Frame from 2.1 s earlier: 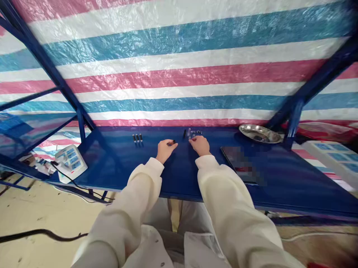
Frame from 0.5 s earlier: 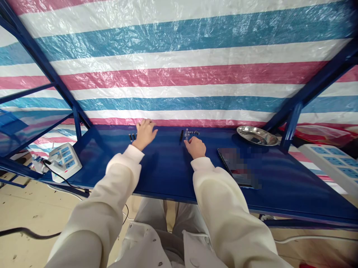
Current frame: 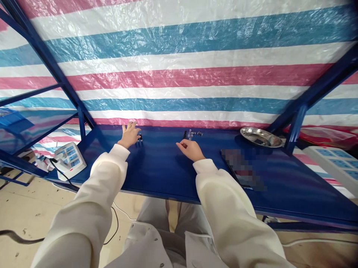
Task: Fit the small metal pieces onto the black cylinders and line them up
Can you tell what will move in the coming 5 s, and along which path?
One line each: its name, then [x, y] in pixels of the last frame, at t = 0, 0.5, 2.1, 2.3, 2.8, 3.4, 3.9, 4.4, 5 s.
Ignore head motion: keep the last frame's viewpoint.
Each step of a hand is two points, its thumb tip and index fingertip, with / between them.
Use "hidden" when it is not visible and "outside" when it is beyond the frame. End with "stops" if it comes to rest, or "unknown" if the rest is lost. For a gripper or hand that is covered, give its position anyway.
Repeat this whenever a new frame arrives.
black cylinder: [140, 137] [149, 137] [174, 143] [174, 143] [171, 139] [163, 137] [173, 142] [183, 140] [184, 142]
small silvery piece: [141, 140] [150, 139] [179, 143] [179, 143] [176, 142] [174, 143] [190, 141] stops
left hand: [139, 136]/[142, 132] [148, 135]/[150, 135] [173, 139]/[173, 149] [172, 138]/[172, 149] [175, 140]/[175, 140] [167, 137]/[166, 138] [178, 143]/[177, 143] [185, 143]/[184, 143] [186, 144]/[183, 143]

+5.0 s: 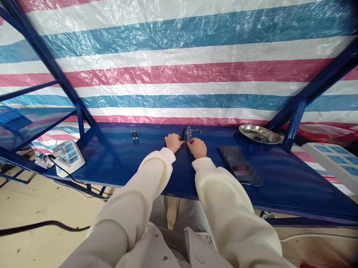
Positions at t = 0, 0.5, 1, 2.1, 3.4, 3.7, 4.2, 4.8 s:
black cylinder: [136, 135] [136, 135] [135, 135] [166, 129] [172, 141] [172, 141] [170, 139] [169, 136]
small silvery piece: [137, 138] [137, 138] [136, 138] [170, 130] [178, 142] [178, 141] [177, 139] [176, 139]
left hand: [184, 141]/[182, 141] [149, 131]/[149, 124] [136, 132]/[137, 130] [164, 126]/[163, 129] [174, 136]/[174, 148] [172, 135]/[173, 148] [167, 133]/[168, 145] [171, 135]/[172, 136]
right hand: [188, 142]/[188, 143] [188, 138]/[193, 137] [189, 136]/[191, 138] [181, 138]/[182, 140] [181, 137]/[180, 145] [180, 138]/[179, 144] [180, 138]/[180, 140] [178, 139]/[177, 139]

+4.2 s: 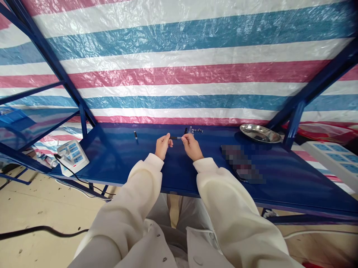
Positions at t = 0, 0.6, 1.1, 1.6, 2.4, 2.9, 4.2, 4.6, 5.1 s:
black cylinder: [173, 138] [172, 136] [168, 135] [167, 136] [181, 140] [183, 141] stops
black cylinder: [135, 134] [135, 134] [135, 134] [135, 134] [135, 134] [135, 134] hidden [135, 136] [168, 129]
small silvery piece: [180, 138] [179, 138] [176, 141] [190, 140] [190, 139] [190, 140] hidden [190, 143] hidden
small silvery piece: [136, 138] [136, 138] [136, 138] [136, 138] [136, 138] [136, 138] hidden hidden [172, 130]
left hand: [170, 132]/[171, 144] [174, 134]/[175, 136] [170, 134]/[170, 136] [171, 136]/[169, 136] [185, 142]/[183, 141] [185, 143]/[183, 144] [136, 133]/[136, 125] [136, 134]/[136, 134] [165, 129]/[166, 128]
right hand: [182, 137]/[182, 140] [181, 138]/[179, 139] [178, 145]/[178, 146] [189, 146]/[188, 145] [190, 143]/[191, 143] [189, 143]/[190, 144] [192, 138]/[196, 137] [194, 136]/[197, 137] [190, 136]/[194, 143]

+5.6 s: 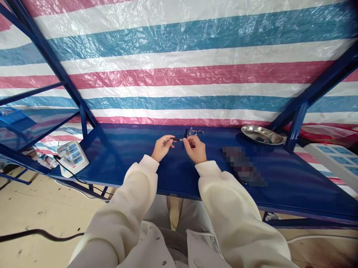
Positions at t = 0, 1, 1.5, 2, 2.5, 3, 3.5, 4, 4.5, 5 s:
black cylinder: [176, 139] [176, 139] [166, 137] [177, 144] [183, 145] [183, 146] [183, 146] [183, 144] stops
small silvery piece: [181, 140] [181, 138] [174, 140] [192, 145] [191, 145] [191, 146] [190, 146] [189, 146] [186, 145] [186, 145]
left hand: [175, 139]/[175, 138] [176, 140]/[175, 138] [168, 134]/[166, 138] [182, 146]/[180, 145] [185, 146]/[184, 148] [184, 148]/[183, 141] [182, 146]/[185, 142] [180, 142]/[180, 141] [181, 140]/[180, 140] [182, 141]/[184, 138]
right hand: [184, 140]/[186, 142] [183, 140]/[182, 139] [179, 144]/[177, 143] [192, 148]/[191, 148] [190, 147]/[191, 148] [191, 148]/[194, 147] [190, 148]/[193, 147] [190, 148]/[192, 148] [186, 149]/[186, 149] [186, 150]/[185, 150]

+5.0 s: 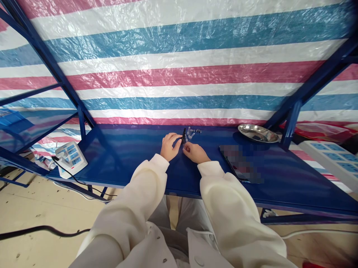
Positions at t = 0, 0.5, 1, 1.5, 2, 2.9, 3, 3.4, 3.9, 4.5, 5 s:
black cylinder: [182, 143] [182, 143] [182, 143] [182, 143] [182, 143] [182, 143] [182, 143] [181, 143] [179, 142] [170, 143] [171, 140]
black cylinder: [181, 141] [181, 141] [178, 140] [171, 136] [141, 136] stops
small silvery piece: [184, 144] [184, 144] [183, 141] [173, 136] [159, 135] [140, 133] stops
left hand: [180, 140]/[183, 138] [181, 142]/[181, 139] [184, 142]/[180, 144] [177, 138]/[174, 141] [142, 139]/[141, 141] [144, 141]/[140, 141] [149, 142]/[147, 143] [182, 149]/[185, 135] [177, 143]/[177, 145] [171, 144]/[171, 143] [170, 143]/[171, 140]
right hand: [184, 150]/[184, 150] [183, 147]/[183, 147] [183, 145]/[182, 143] [183, 144]/[181, 140] [194, 134]/[192, 131] [199, 141]/[195, 138] [198, 142]/[195, 139] [192, 146]/[191, 144] [190, 146]/[190, 144] [188, 145]/[189, 145] [182, 146]/[182, 147]

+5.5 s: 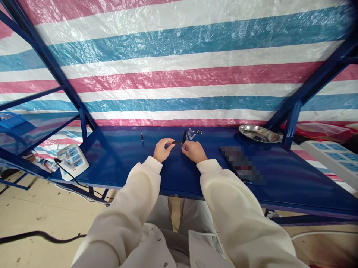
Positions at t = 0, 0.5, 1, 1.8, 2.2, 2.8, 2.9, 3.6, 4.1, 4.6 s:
black cylinder: [175, 143] [176, 144] [176, 145] [176, 144] [176, 145] [162, 132] [154, 131] [144, 137] stops
small silvery piece: [182, 144] [181, 145] [180, 145] [181, 145] [181, 146] [164, 135] [156, 134] [145, 140] stops
left hand: [174, 144]/[175, 142] [177, 146]/[177, 145] [176, 146]/[176, 145] [174, 145]/[175, 145] [175, 145]/[176, 145] [161, 130]/[162, 131] [153, 129]/[154, 129] [143, 135]/[143, 134] stops
right hand: [183, 148]/[184, 149] [184, 147]/[184, 148] [181, 147]/[181, 148] [181, 147]/[181, 148] [181, 147]/[181, 148] [179, 146]/[177, 142] [179, 146]/[177, 143] [179, 146]/[178, 145] [180, 146]/[178, 145] [193, 137]/[191, 136]

